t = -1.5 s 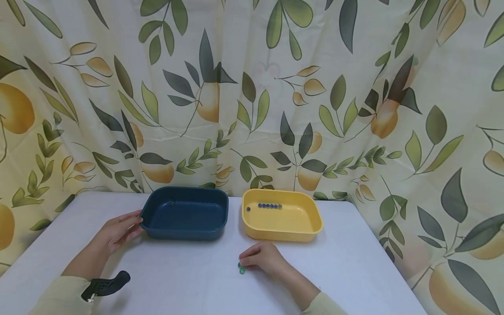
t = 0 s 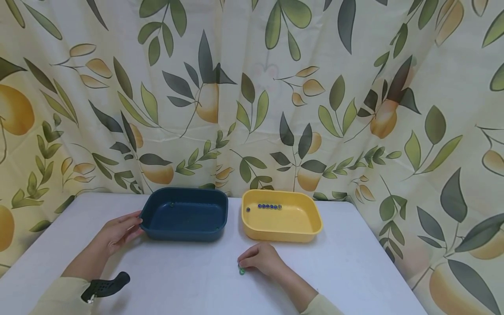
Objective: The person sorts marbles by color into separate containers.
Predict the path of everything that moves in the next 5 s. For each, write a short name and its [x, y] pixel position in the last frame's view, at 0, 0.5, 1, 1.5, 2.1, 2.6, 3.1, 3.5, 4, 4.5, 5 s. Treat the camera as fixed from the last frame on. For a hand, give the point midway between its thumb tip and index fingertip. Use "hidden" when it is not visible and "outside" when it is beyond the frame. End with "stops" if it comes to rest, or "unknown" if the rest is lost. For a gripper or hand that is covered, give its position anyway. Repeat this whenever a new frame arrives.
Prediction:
green glass marble: [239, 266] [241, 263] [243, 258] [241, 254] [225, 246] [217, 232] [216, 225] [216, 220] [188, 210] stops
right hand: [247, 262] [249, 260] [250, 255] [248, 250] [235, 238] [229, 223] [227, 217] [228, 214] [229, 212] [232, 217] [245, 232]

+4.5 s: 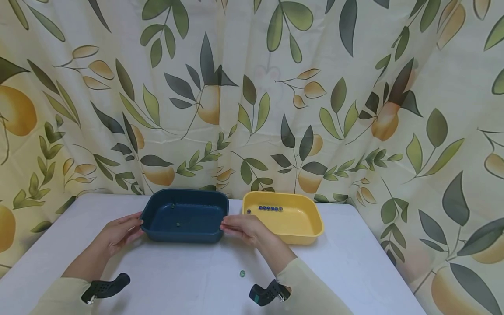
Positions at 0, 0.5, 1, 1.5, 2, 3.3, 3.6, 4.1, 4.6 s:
green glass marble: [242, 274] [242, 274] [242, 274] [242, 274] [242, 275] [242, 273] [243, 269] [240, 260] [235, 248]
right hand: [233, 219] [245, 234] [254, 253] [254, 268] [251, 273] [252, 270] [253, 267] [250, 259] [244, 245]

